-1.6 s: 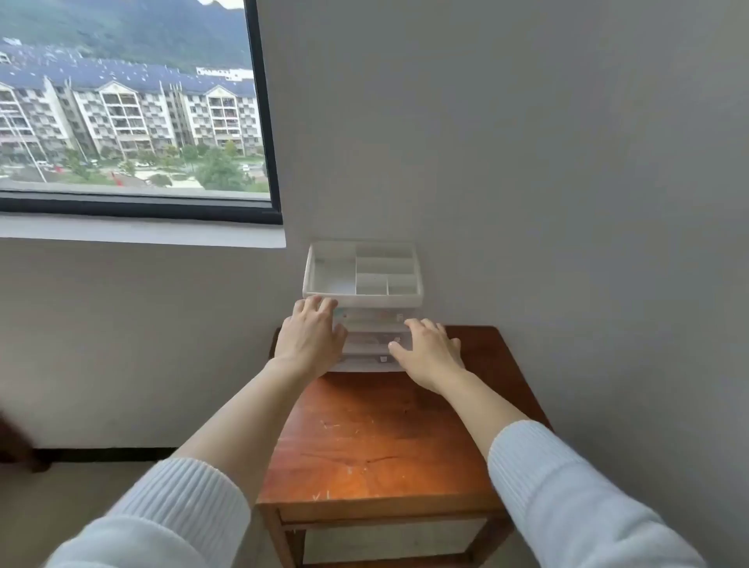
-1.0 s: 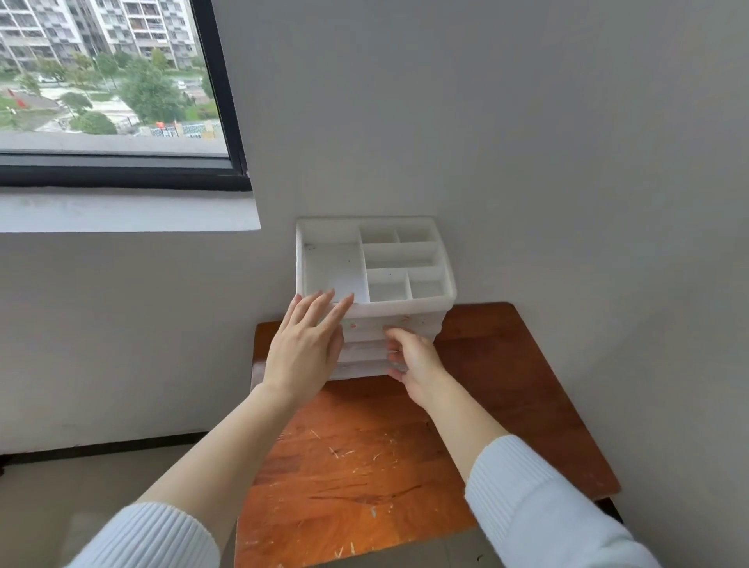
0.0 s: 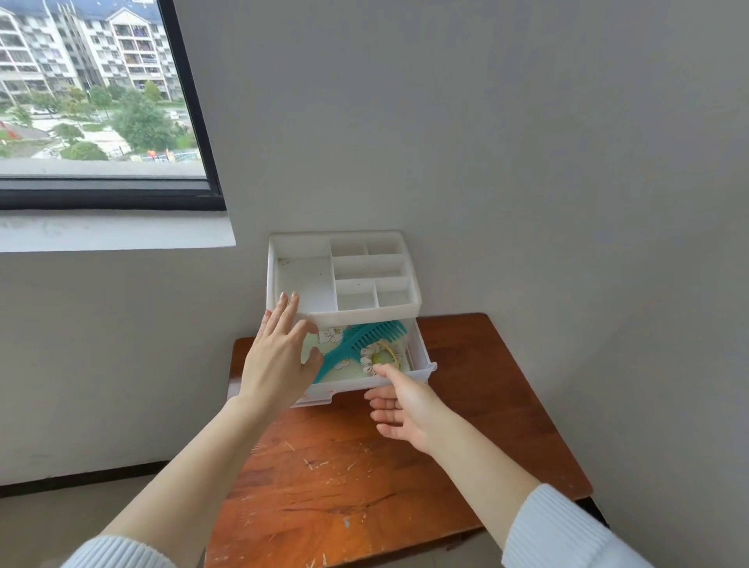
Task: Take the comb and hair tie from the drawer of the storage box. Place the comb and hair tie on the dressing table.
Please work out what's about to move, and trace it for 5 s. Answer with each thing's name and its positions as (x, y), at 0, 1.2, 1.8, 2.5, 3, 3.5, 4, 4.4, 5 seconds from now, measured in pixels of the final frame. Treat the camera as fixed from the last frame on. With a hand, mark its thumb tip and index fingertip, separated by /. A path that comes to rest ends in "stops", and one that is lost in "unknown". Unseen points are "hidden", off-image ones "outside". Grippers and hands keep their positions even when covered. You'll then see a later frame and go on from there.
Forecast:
teal plastic combs: (357, 343) (352, 342) (320, 340) outside hidden hidden hidden hidden hidden
beige and yellow hair tie: (379, 356) (374, 342) (370, 320) outside hidden hidden hidden hidden hidden
left hand: (317, 350)/(316, 335) (328, 358)/(328, 338) (282, 363)/(286, 373) outside unknown
right hand: (374, 370)/(363, 396) (385, 336)/(387, 334) (379, 314)/(380, 311) outside unknown

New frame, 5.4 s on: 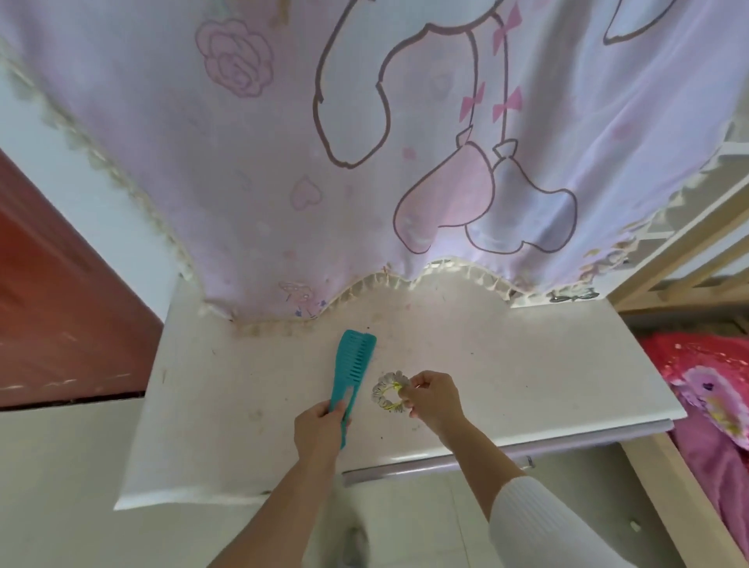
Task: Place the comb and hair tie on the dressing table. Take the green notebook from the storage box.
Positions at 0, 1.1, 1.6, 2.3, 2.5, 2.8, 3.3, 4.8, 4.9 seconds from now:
left hand: (341, 403)/(345, 405) (363, 382)/(364, 375) outside unknown
right hand: (405, 397)/(407, 396) (435, 415)/(443, 402) outside unknown

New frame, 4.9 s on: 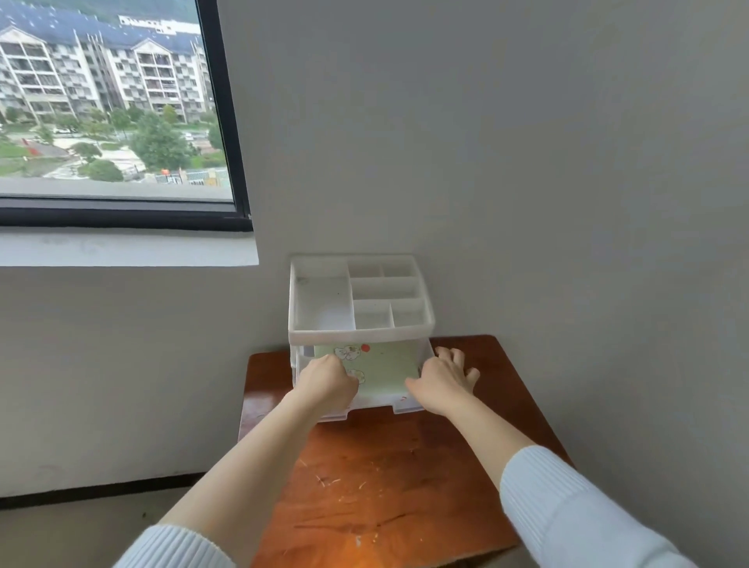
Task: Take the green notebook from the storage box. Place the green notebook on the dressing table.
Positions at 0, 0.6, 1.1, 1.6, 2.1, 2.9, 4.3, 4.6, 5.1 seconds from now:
translucent white plastic drawer: (365, 384) (365, 384) (365, 384) (365, 384) (365, 384) (363, 356) hidden hidden hidden
green notebook: (369, 369) (379, 370) (375, 358) (390, 378) (385, 416) (372, 396) hidden hidden hidden
left hand: (348, 374)/(338, 386) (343, 368)/(343, 369) (321, 356)/(318, 361) (337, 391)/(339, 393) (333, 428)/(339, 413) (321, 405)/(327, 391) unknown
right hand: (411, 377)/(424, 370) (402, 376)/(413, 377) (410, 353)/(425, 358) (438, 370)/(465, 394) (428, 418)/(419, 400) (413, 401)/(404, 379) unknown

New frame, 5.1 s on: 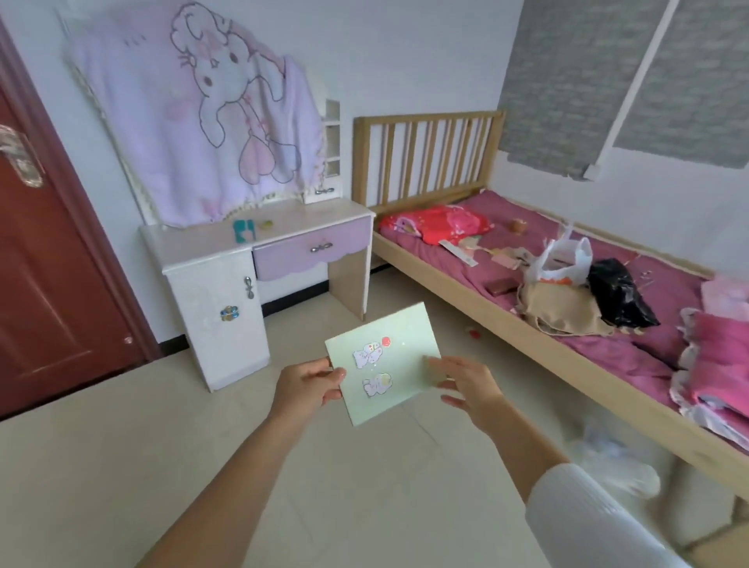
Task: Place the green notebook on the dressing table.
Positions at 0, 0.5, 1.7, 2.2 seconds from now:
green notebook: (385, 363) (298, 249) (296, 207) (295, 213)
left hand: (343, 374)/(348, 361) (281, 264)/(277, 260) (289, 213)/(289, 213) (288, 219)/(291, 219)
right hand: (429, 361)/(431, 363) (317, 266)/(317, 264) (309, 209)/(308, 209) (311, 213)/(310, 213)

